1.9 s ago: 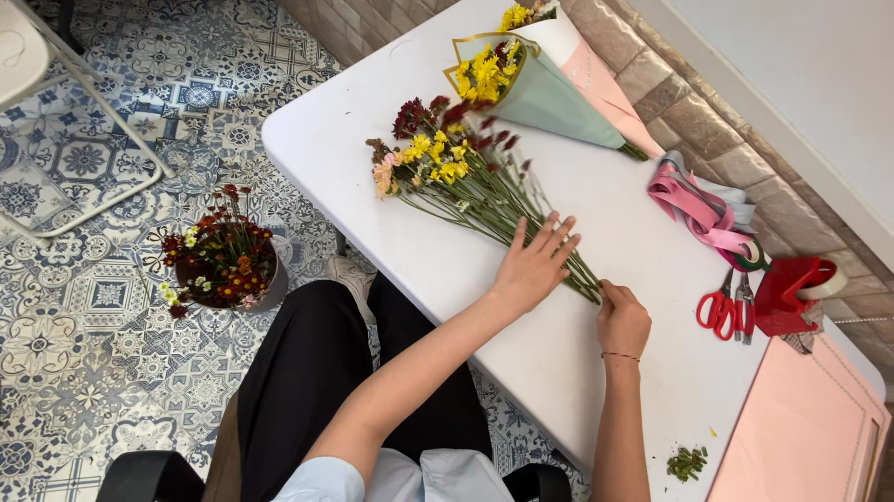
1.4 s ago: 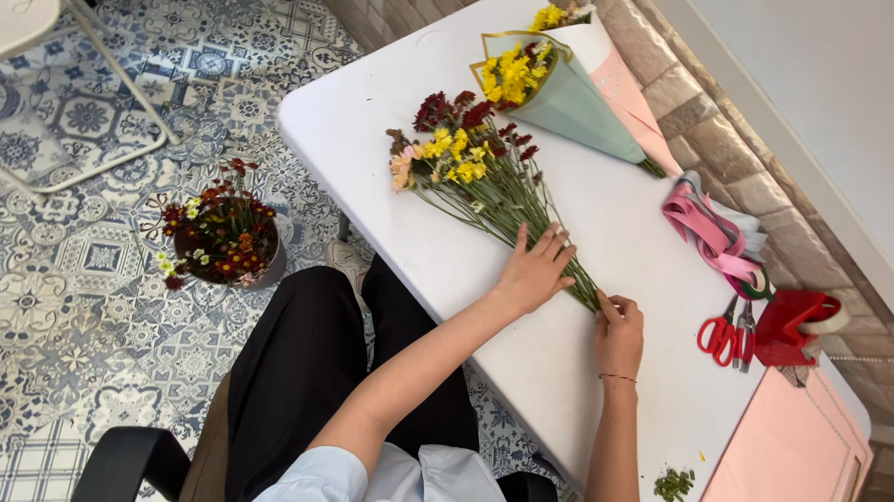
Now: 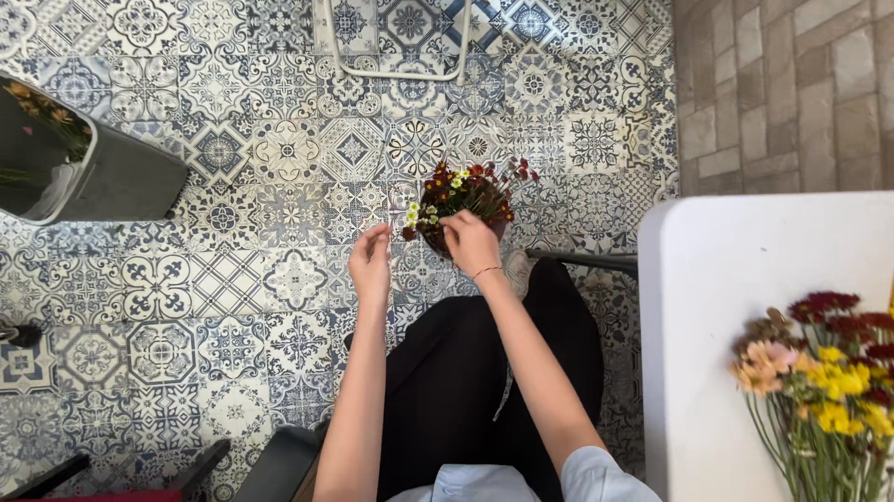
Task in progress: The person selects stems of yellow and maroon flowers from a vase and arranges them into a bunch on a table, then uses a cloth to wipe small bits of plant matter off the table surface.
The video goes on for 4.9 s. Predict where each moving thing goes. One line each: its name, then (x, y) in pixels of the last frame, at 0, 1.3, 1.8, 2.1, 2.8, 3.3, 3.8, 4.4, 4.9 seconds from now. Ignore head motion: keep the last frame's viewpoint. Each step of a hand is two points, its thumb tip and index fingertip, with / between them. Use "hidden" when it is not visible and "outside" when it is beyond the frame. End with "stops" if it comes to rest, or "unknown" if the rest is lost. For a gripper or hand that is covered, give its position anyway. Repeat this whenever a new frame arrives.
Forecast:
orange flower stem: (476, 184) (476, 184) (478, 180) (471, 180) (466, 222) (467, 242) (463, 252) (407, 187) (389, 213)
left hand: (384, 236)/(387, 226) (410, 286)/(417, 280) (406, 287)/(411, 284) (410, 284)/(416, 281) (467, 228)/(469, 206) (477, 240)/(485, 233) (479, 245)/(479, 240) (427, 193)/(430, 189) (373, 210)/(376, 209)
right hand: (446, 230)/(440, 225) (477, 228)/(480, 230) (465, 210)/(463, 198) (466, 202)/(465, 192) (469, 239)/(466, 236) (491, 216)/(479, 213) (478, 218)/(466, 223) (471, 206)/(452, 186) (487, 233)/(493, 242)

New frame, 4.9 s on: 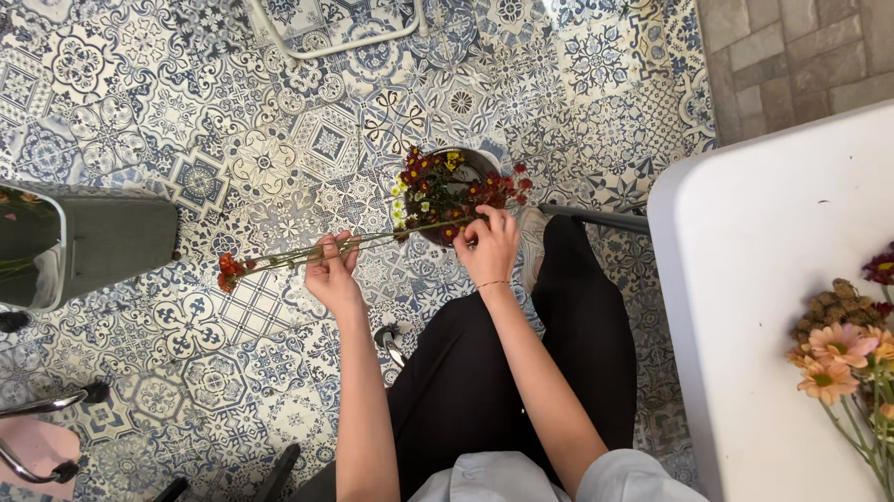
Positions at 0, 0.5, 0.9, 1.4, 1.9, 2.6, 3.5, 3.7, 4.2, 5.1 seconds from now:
orange flower stem: (342, 244) (333, 246) (332, 247) (331, 248) (329, 249) (603, 332) outside outside outside hidden
left hand: (327, 242)/(331, 238) (315, 244)/(320, 241) (314, 245)/(318, 241) (314, 245)/(319, 242) (318, 247)/(321, 242) (625, 501)/(645, 398) outside outside outside (383, 295)/(386, 281)
right hand: (466, 230)/(473, 241) (469, 230)/(473, 221) (462, 230)/(465, 199) (455, 229)/(466, 223) (444, 239)/(437, 218) (766, 477)/(756, 466) outside outside outside (555, 328)/(544, 323)

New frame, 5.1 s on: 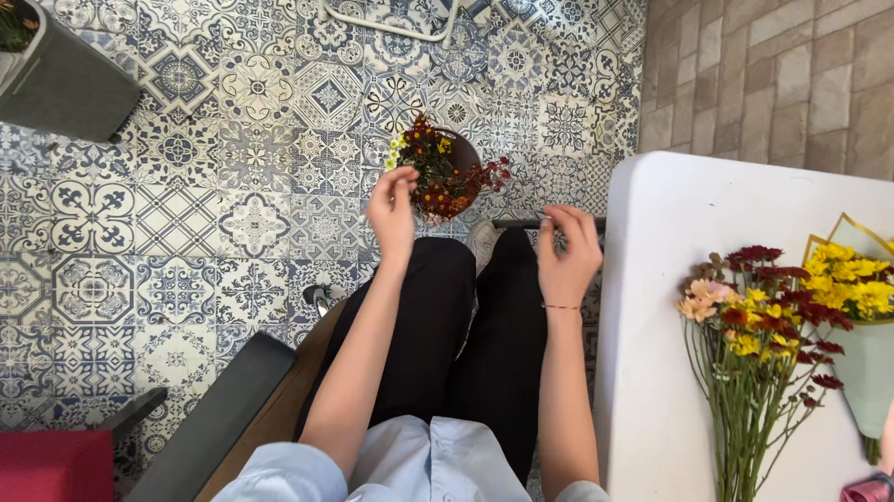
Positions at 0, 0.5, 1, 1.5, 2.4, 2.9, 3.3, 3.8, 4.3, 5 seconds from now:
maroon flower stem: (420, 142) (420, 142) (420, 142) (425, 139) (425, 136) (432, 143) (407, 131) (358, 122) (335, 147) (339, 149)
left hand: (404, 181)/(414, 168) (418, 192)/(423, 188) (444, 166)/(434, 161) (441, 164)/(437, 152) (448, 153)/(427, 155) (434, 145)/(430, 147) (409, 137)/(410, 133) (367, 123)/(337, 106) (298, 136)/(296, 128) (312, 138)/(312, 131)
right hand: (549, 220)/(545, 210) (477, 203)/(475, 193) (447, 206)/(443, 197) (447, 198)/(441, 189) (447, 195)/(441, 187) (446, 191)/(441, 185) (450, 197)/(445, 188) (453, 206)/(450, 199) (465, 181)/(469, 191) (461, 184)/(470, 175)

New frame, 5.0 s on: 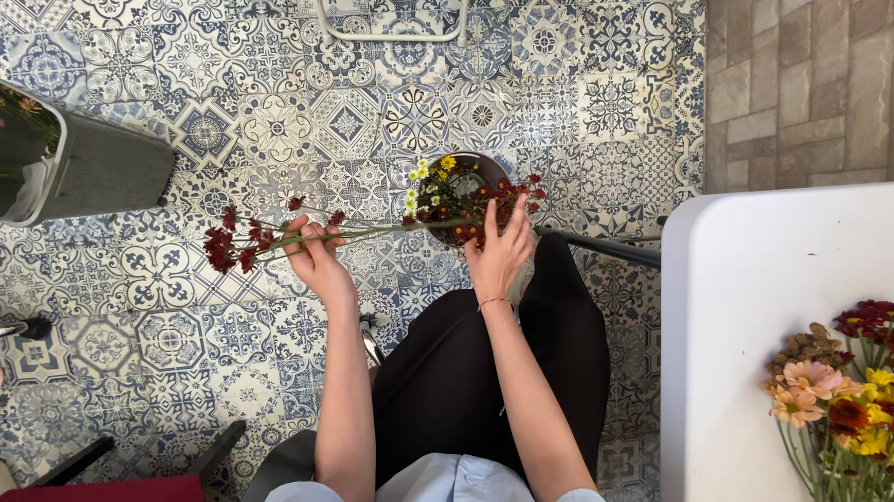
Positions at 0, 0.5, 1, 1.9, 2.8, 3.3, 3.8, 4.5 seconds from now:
maroon flower stem: (335, 234) (343, 232) (360, 241) outside outside outside outside outside
left hand: (304, 229)/(304, 221) (299, 230)/(299, 221) (290, 238)/(289, 215) outside outside outside outside outside
right hand: (479, 237)/(487, 229) (484, 242)/(495, 219) (528, 301)/(543, 285) outside outside outside outside outside

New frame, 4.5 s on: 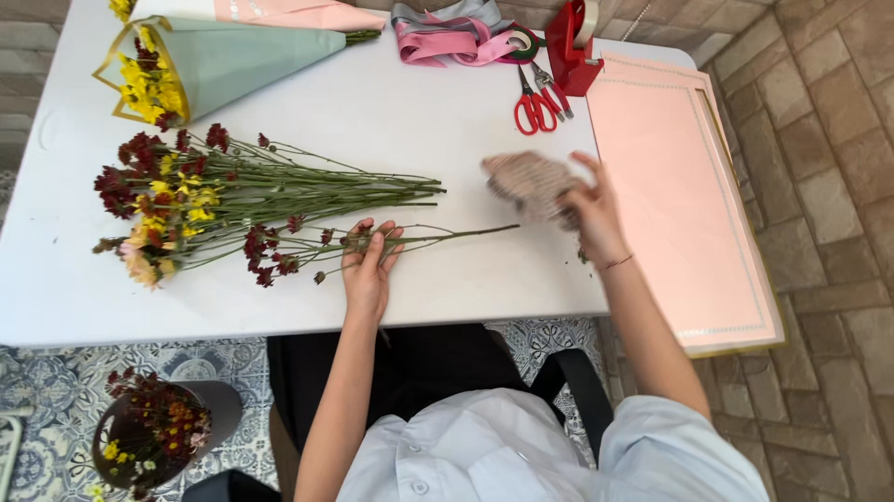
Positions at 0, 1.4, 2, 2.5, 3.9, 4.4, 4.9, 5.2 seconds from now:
maroon flower stem: (374, 244) (380, 252) (379, 252) (374, 250) (315, 279) (344, 279) (338, 274) (350, 270)
checked cloth: (534, 185) (478, 245) (491, 229) (517, 208) (565, 236) (440, 202) (392, 214) (405, 205)
left hand: (378, 234)/(370, 222) (385, 241)/(381, 231) (382, 240)/(376, 232) (373, 239)/(366, 231) (321, 262)/(311, 249) (351, 269)/(337, 285) (339, 281)/(347, 313) (332, 274)/(343, 280)
right hand: (561, 201)/(576, 157) (473, 255)/(488, 245) (488, 240)/(498, 226) (509, 197)/(515, 187) (559, 190)/(564, 213) (430, 214)/(444, 192) (396, 219)/(393, 198) (402, 201)/(399, 184)

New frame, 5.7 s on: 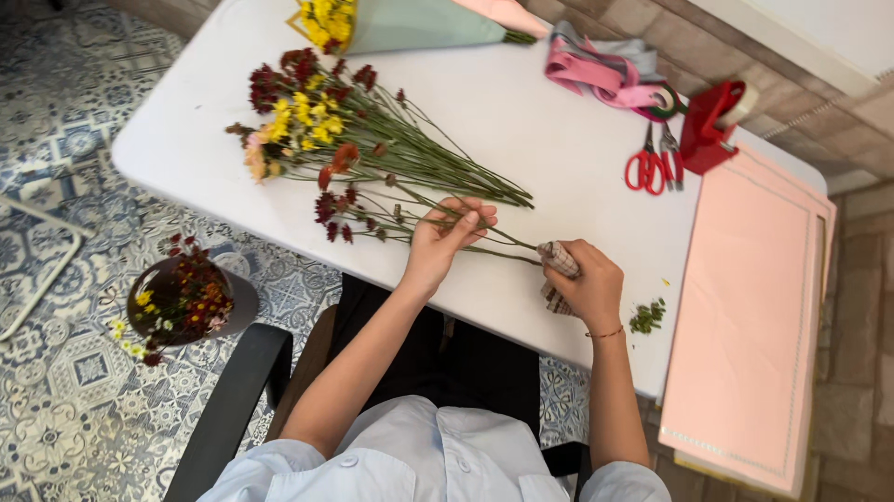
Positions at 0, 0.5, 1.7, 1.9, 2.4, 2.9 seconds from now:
orange flower stem: (433, 205) (460, 223) (453, 230) (447, 229) (416, 237) (414, 262)
maroon flower stem: (426, 237) (443, 240) (451, 245) (442, 238) (434, 245) (426, 238)
checked cloth: (557, 272) (608, 258) (606, 283) (561, 300) (683, 247) (680, 256)
left hand: (473, 212)/(479, 201) (498, 229)/(500, 227) (480, 238)/(481, 234) (474, 239)/(474, 235) (437, 239)/(437, 233) (442, 257)/(444, 252)
right hand: (546, 265)/(554, 248) (590, 249)/(606, 239) (594, 280)/(598, 285) (544, 296)/(557, 305) (672, 239)/(689, 250) (503, 284)/(500, 257)

